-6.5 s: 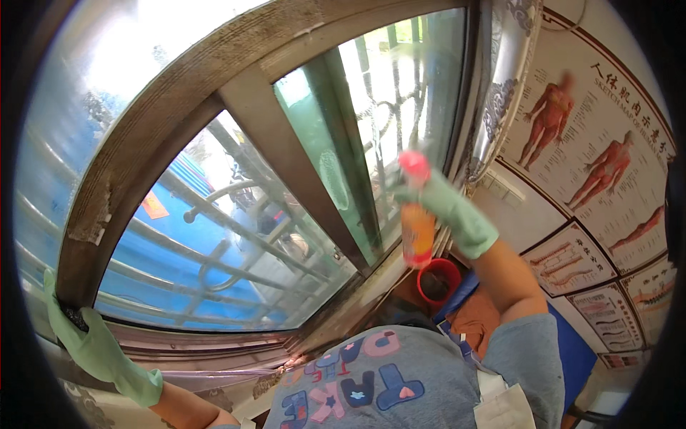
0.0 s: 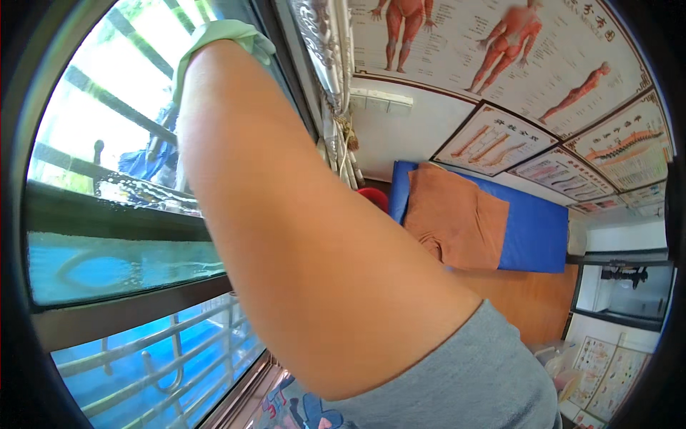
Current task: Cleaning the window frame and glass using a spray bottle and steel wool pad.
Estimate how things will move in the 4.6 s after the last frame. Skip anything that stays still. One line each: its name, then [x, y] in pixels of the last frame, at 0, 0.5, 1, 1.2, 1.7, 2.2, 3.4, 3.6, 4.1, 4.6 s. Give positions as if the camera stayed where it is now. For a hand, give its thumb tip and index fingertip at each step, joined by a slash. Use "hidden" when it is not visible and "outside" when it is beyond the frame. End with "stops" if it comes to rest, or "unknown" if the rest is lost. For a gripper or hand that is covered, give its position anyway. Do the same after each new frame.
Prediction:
right hand: [263, 122]/[265, 116] [196, 114]/[211, 106] [223, 58]/[243, 51] [254, 78]/[238, 76] [234, 119]/[236, 105] [154, 382]/[147, 371] unknown

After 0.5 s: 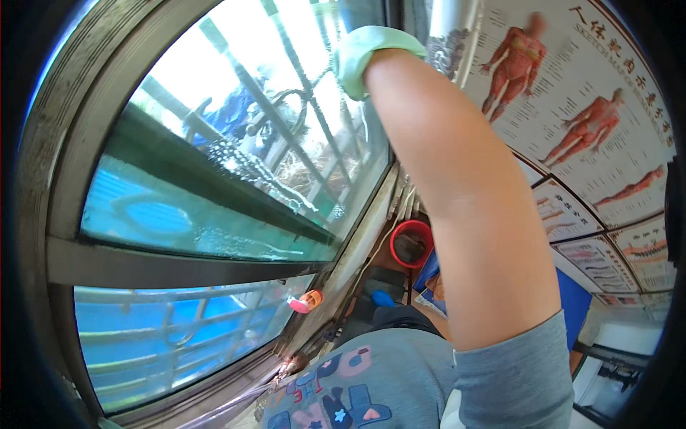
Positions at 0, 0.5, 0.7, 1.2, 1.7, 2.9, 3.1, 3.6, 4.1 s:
right hand: [301, 102]/[315, 99] [346, 61]/[361, 60] [373, 92]/[355, 83] [347, 123]/[350, 111] [192, 339]/[189, 328] unknown

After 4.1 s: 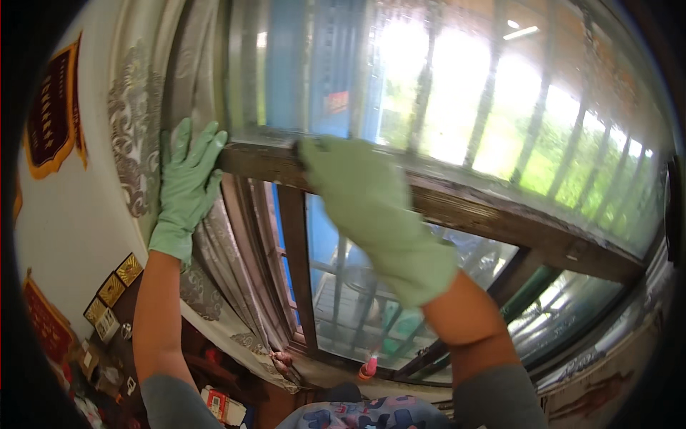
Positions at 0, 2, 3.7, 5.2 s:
steel wool pad: [301, 153] [589, 220] outside outside
left hand: [208, 170]/[224, 131] [201, 160]/[215, 131] [229, 159]/[235, 131] [221, 167]/[239, 134]
right hand: [322, 171]/[315, 144] [578, 241]/[583, 227] outside outside

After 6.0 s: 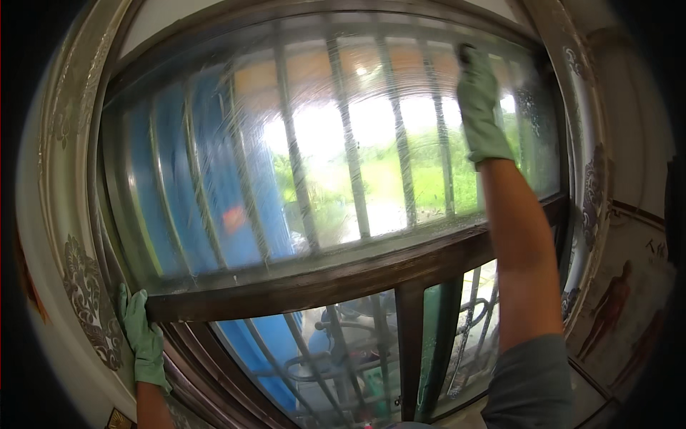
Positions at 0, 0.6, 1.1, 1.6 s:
steel wool pad: [464, 54] [441, 22] [533, 92] [522, 108]
right hand: [462, 56]/[452, 48] [442, 34]/[438, 36] [535, 98]/[535, 90] [522, 117]/[514, 108]

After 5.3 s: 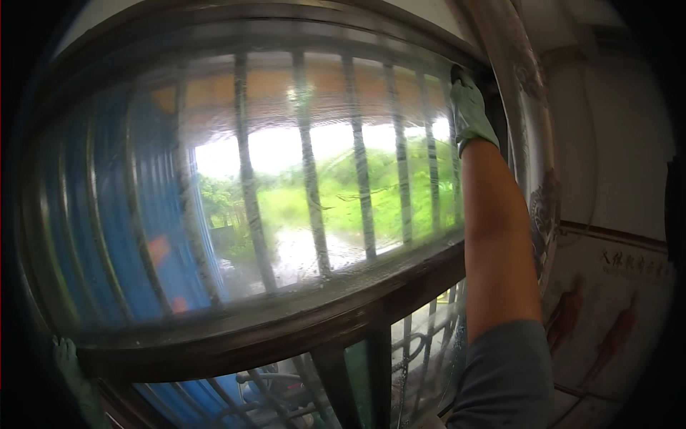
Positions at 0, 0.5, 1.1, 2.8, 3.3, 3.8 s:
steel wool pad: [457, 75] [417, 55] [291, 263] [213, 367] [214, 355] [285, 305]
left hand: [89, 365]/[65, 341] [88, 357]/[73, 339] [88, 360]/[75, 336] [86, 359]/[71, 333] [79, 354]/[69, 332] [74, 348]/[63, 330]
right hand: [454, 76]/[450, 69] [417, 66]/[408, 58] [309, 245]/[288, 255] [242, 378]/[233, 372] [240, 368]/[225, 363] [304, 321]/[294, 305]

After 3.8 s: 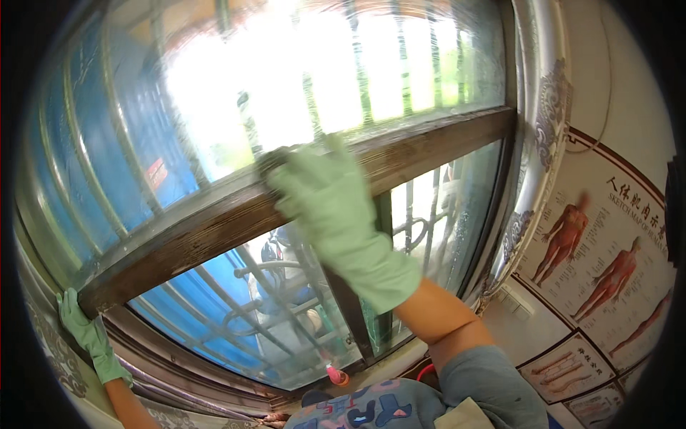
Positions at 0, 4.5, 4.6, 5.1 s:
steel wool pad: [272, 168] [263, 180] [186, 228] [129, 284]
left hand: [82, 303]/[69, 288] [90, 312]/[71, 291] [97, 311]/[73, 287] [97, 306]/[77, 278]
right hand: [295, 187]/[282, 166] [280, 197]/[263, 180] [215, 234]/[194, 225] [162, 278]/[140, 276]

